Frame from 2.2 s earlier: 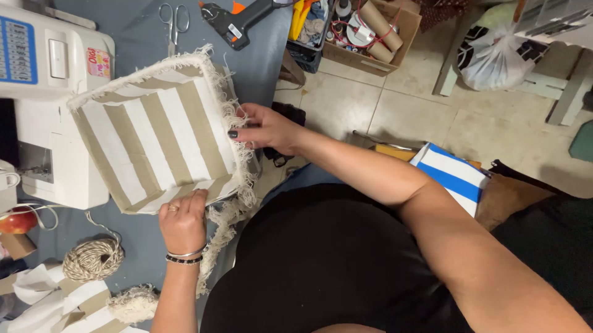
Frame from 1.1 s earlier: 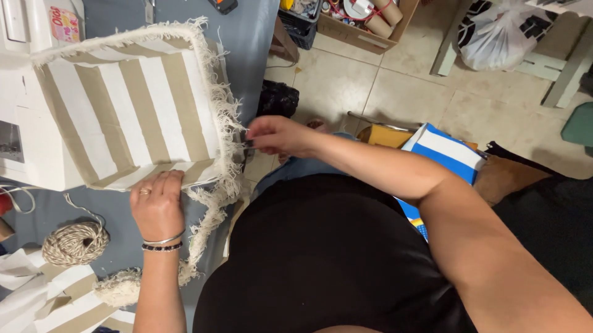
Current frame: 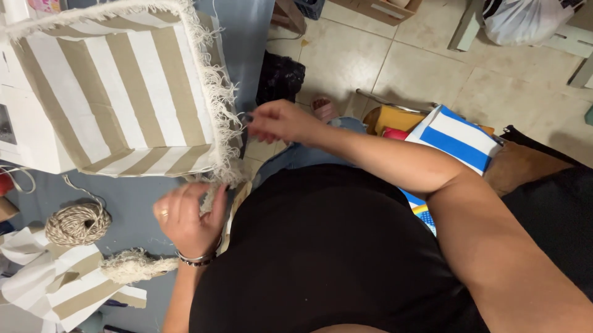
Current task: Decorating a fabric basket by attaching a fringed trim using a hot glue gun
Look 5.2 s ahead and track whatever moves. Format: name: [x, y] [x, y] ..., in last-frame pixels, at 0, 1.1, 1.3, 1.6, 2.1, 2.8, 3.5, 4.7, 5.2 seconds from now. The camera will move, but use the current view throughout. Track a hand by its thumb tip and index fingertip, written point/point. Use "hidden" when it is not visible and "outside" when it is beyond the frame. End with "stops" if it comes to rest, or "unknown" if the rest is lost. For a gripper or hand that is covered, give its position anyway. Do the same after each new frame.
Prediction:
cream fringed trim: [222, 176] [234, 186] [222, 195] [215, 196] [212, 210] [230, 193] [249, 180] [229, 184] [221, 195]
left hand: [225, 185]/[209, 187] [227, 214]/[219, 198] [207, 221]/[203, 208] [201, 234]/[205, 226] [172, 244]/[164, 225] [209, 208]/[211, 193] [227, 192]/[226, 184] [199, 211]/[206, 210] [201, 228]/[211, 220]
right hand: [249, 123]/[249, 128] [236, 177]/[233, 170] [256, 179]/[252, 169] [206, 209]/[195, 203] [212, 219]/[215, 200] [215, 217]/[217, 211] [243, 174]/[243, 173] [257, 178]/[263, 177] [198, 198]/[211, 184]

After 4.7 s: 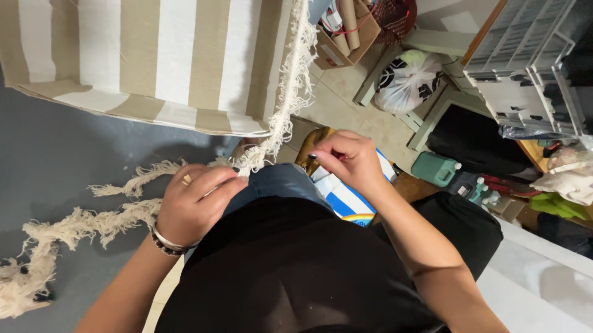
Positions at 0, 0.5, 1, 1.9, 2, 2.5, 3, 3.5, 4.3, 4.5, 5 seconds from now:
cream fringed trim: [254, 159] [245, 171] [226, 180] [252, 173] [254, 173] [244, 167] [254, 162] [253, 165] [264, 165] [259, 166] [233, 176]
left hand: [236, 182]/[243, 182] [234, 204]/[240, 197] [222, 212]/[228, 204] [240, 184]/[245, 172] [243, 184]/[245, 173] [230, 173]/[234, 168] [249, 175]/[247, 163] [241, 172]/[241, 160] [252, 178]/[258, 168] [245, 173]/[252, 168] [223, 186]/[225, 175]
right hand: [309, 154]/[312, 154] [257, 162]/[273, 149] [240, 177]/[249, 166] [276, 180]/[275, 172] [268, 177]/[263, 173] [276, 178]/[277, 175] [256, 171]/[258, 166] [293, 167]/[292, 157] [292, 156]/[281, 150] [265, 157]/[259, 152] [244, 181]/[244, 159]

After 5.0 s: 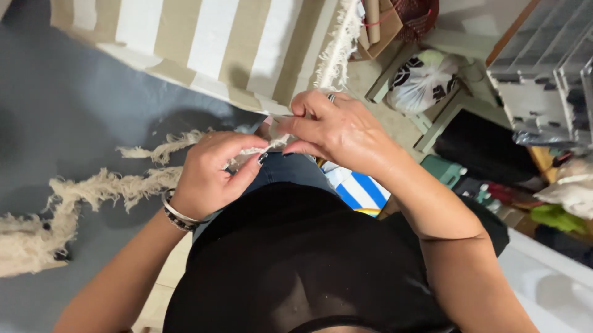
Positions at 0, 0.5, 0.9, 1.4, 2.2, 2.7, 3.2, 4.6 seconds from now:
cream fringed trim: [273, 144] [234, 159] [191, 186] [162, 201] [232, 178] [193, 180] [196, 192] [267, 164]
left hand: [262, 154]/[266, 142] [212, 171]/[213, 149] [137, 204]/[133, 196] [57, 242]/[74, 225] [239, 177]/[237, 148] [175, 162]/[166, 158] [14, 195]/outside [252, 184]/[257, 176]
right hand: [284, 150]/[285, 129] [270, 155]/[270, 150] [238, 174]/[252, 164] [237, 175]/[233, 170] [237, 186]/[234, 181] [235, 197]/[238, 192] [247, 193]/[250, 188] [285, 153]/[283, 146]

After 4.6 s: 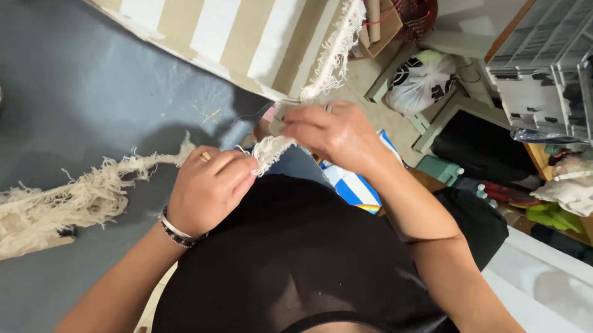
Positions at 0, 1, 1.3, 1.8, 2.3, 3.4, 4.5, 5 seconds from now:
beige and white striped fabric basket: [241, 39] [241, 39] [241, 39] [241, 39] outside [197, 43] stops
cream fringed trim: [269, 150] [285, 135] [283, 113] [303, 102] [301, 91] [328, 35] [329, 24] [336, 28]
left hand: [254, 171]/[259, 163] [279, 148]/[284, 127] [264, 125]/[270, 112] [281, 112]/[290, 106] [270, 95]/[273, 92] [323, 71]/[323, 61] [321, 61]/[322, 57] [344, 54]/[344, 47]
right hand: [287, 138]/[285, 132] [316, 132]/[309, 130] [293, 111]/[291, 86] [317, 83]/[309, 86] [325, 79]/[319, 73] outside [393, 0]/outside [392, 8]/[397, 9]

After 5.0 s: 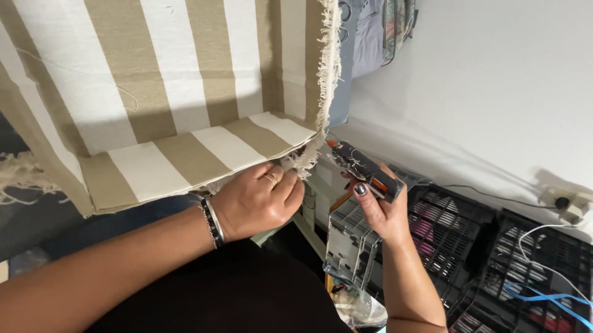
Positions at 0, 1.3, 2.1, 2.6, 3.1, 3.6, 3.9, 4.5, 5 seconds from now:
cream fringed trim: [302, 162] [305, 163] [296, 169] [296, 177] [303, 165] [296, 168] [302, 162] [299, 170] [302, 171]
black and orange hot glue gun: [365, 170] [354, 169] [338, 184] [328, 191] [309, 202] [286, 210] [309, 202] [348, 172] [346, 177]
left hand: [298, 186]/[300, 179] [294, 191]/[305, 183] [280, 197]/[287, 196] [274, 199]/[285, 194] [269, 202]/[277, 200] [271, 202]/[278, 200] [269, 202]/[279, 197] [269, 206]/[286, 195] [277, 207]/[291, 198]
right hand: [354, 185]/[349, 182] [343, 179]/[350, 172] [327, 195]/[337, 183] [318, 202]/[329, 190] [300, 217]/[312, 199] [282, 232]/[295, 200] [301, 221]/[315, 199] [333, 182]/[346, 178] [332, 187]/[348, 182]

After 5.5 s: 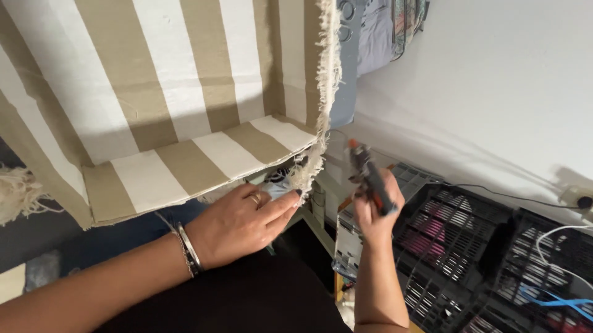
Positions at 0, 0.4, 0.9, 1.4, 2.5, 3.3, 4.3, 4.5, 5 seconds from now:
cream fringed trim: [304, 173] [307, 177] [309, 176] [303, 164] [288, 169] [262, 180] [225, 228] [200, 236] [139, 234]
black and orange hot glue gun: [371, 178] [334, 91] [345, 98] stops
left hand: [280, 213]/[293, 203] [284, 223]/[298, 212] [285, 223]/[295, 210] [262, 207]/[278, 195] [251, 205]/[260, 198] [232, 200]/[234, 195] [198, 252]/[205, 236] [169, 274]/[150, 254] outside
right hand: [355, 188]/[361, 186] [338, 124]/[349, 90] [327, 150]/[329, 146] [334, 148]/[334, 133] [307, 157]/[321, 149] [284, 164]/[288, 160] [233, 216]/[218, 201] [238, 213]/[223, 209] [232, 210]/[224, 201]

